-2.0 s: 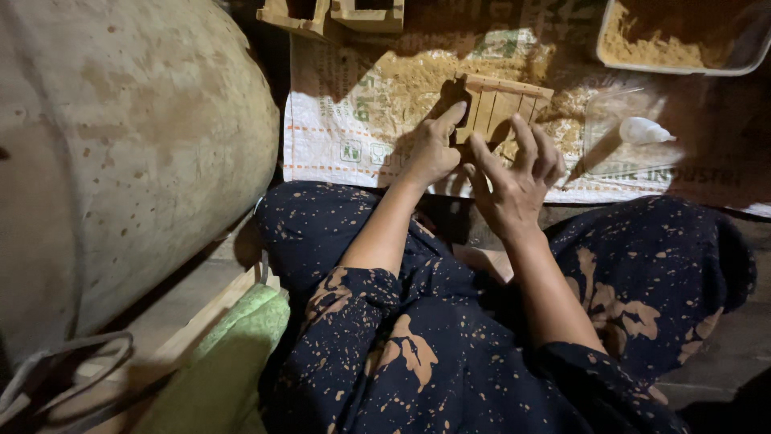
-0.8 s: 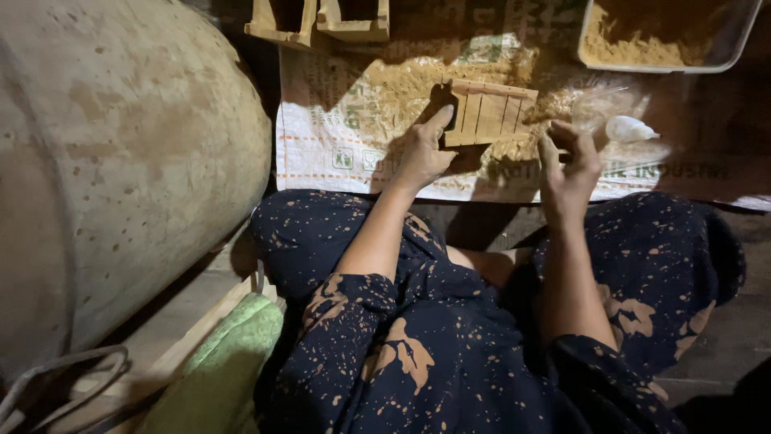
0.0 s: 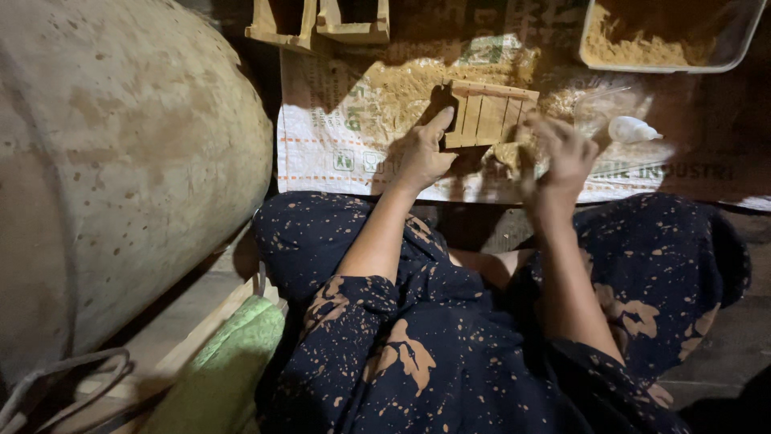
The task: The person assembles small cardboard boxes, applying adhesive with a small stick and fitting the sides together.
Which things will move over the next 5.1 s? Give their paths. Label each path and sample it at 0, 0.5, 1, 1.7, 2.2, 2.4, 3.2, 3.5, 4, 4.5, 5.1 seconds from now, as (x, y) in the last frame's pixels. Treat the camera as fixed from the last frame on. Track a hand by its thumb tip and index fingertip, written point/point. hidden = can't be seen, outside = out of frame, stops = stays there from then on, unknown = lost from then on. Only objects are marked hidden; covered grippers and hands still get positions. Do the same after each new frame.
right hand: (524, 143)/(534, 120) (498, 156)/(496, 152) (539, 170)/(539, 161) (509, 137)/(517, 138) (519, 123)/(545, 98) (500, 130)/(540, 99) (514, 163)/(512, 156) (530, 146)/(536, 151) (499, 139)/(523, 127) (535, 105)/(539, 103) (526, 165)/(534, 168)

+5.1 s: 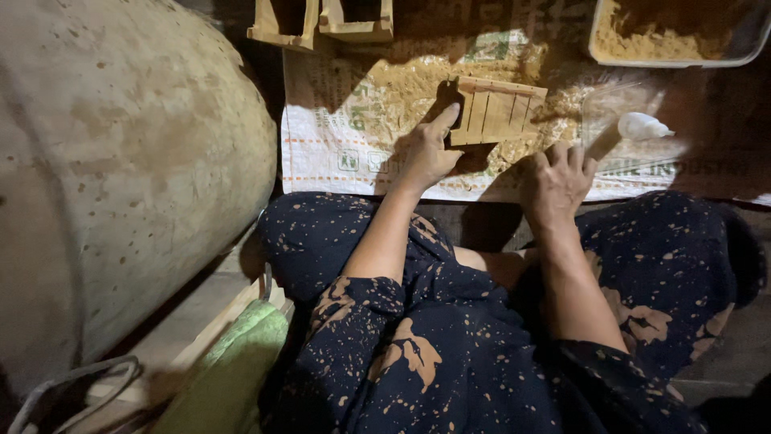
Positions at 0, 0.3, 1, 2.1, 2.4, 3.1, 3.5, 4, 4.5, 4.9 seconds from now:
right hand: (533, 164)/(540, 167) (530, 141)/(535, 150) (539, 158)/(535, 157) (503, 124)/(508, 134) (521, 137)/(506, 129) (519, 164)/(525, 166) (532, 139)/(542, 135) (511, 138)/(545, 117) (562, 123)/(563, 134) (528, 169)/(535, 169)

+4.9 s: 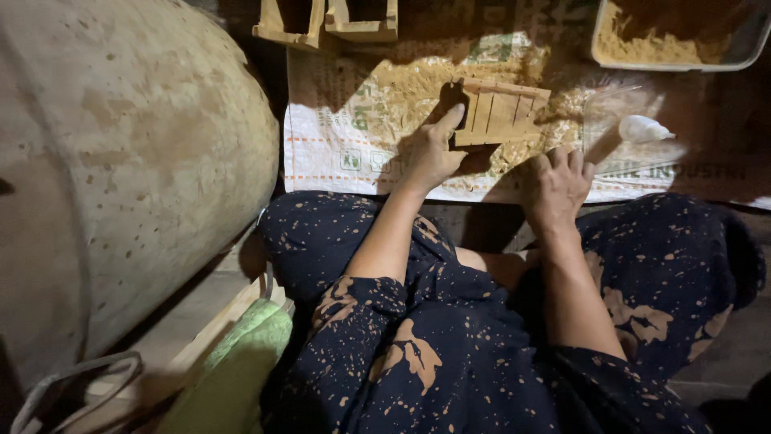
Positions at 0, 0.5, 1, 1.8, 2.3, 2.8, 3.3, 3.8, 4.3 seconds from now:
small white glue bottle: (643, 129) (643, 129) (645, 130) (496, 173) (483, 175) (481, 174) (479, 173) (479, 173) (488, 172)
right hand: (531, 171)/(538, 172) (502, 119)/(534, 122) (616, 126)/(675, 119) (498, 176)/(503, 168) (490, 176)/(488, 171) (490, 178)/(487, 172) (489, 174)/(482, 169) (487, 177)/(482, 170) (498, 176)/(491, 169)

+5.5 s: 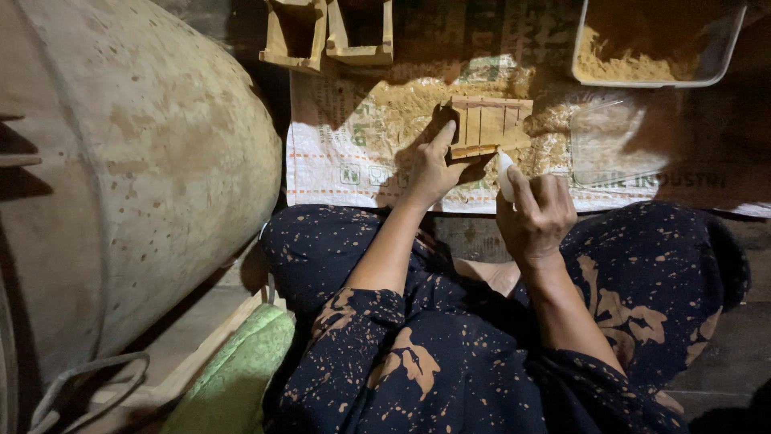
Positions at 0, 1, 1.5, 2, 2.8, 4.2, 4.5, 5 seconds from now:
small tan slatted box: (489, 127) (487, 127) (478, 124) (420, 126) (472, 135) (504, 160) (504, 162) (511, 161)
small white glue bottle: (506, 176) (541, 171) (675, 146) (708, 138) (646, 163) (671, 126) stops
left hand: (474, 162)/(458, 125) (472, 161)/(453, 125) (473, 155)/(451, 124) (393, 129)/(404, 125) (471, 166)/(481, 163) (500, 196)/(498, 114) (500, 193)/(504, 117) (499, 196)/(511, 118)
right hand: (517, 181)/(509, 174) (545, 178)/(539, 170) (638, 147)/(658, 132) (674, 132)/(681, 123) (630, 154)/(656, 128) (561, 146)/(568, 137) (550, 156)/(556, 146) (548, 147)/(556, 134)

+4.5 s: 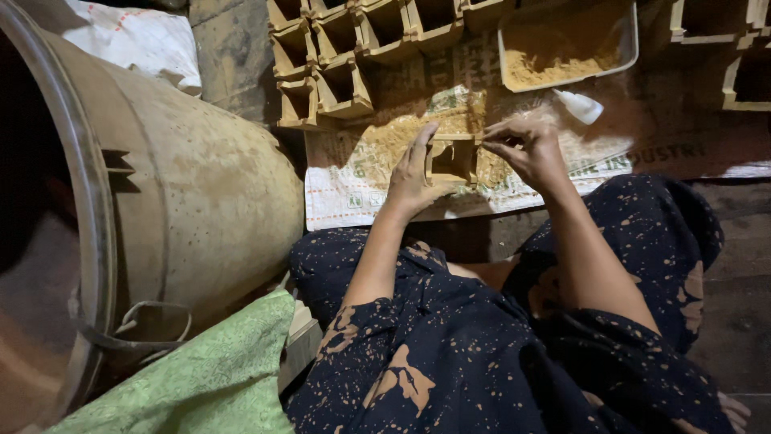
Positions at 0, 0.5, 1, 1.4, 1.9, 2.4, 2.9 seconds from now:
small tan slatted box: (451, 159) (457, 158) (458, 156) (457, 153) (467, 159) (471, 162) (462, 164)
left hand: (458, 186)/(436, 124) (459, 190)/(443, 124) (459, 185)/(441, 119) (461, 186)/(441, 118) (467, 189)/(448, 128) (464, 184)/(460, 139) (476, 186)/(459, 145)
right hand: (484, 147)/(487, 139) (486, 142)/(489, 130) (477, 135)/(486, 122) (478, 128)/(487, 121) (544, 67)/(543, 77) (492, 144)/(490, 141) (472, 154)/(471, 158)

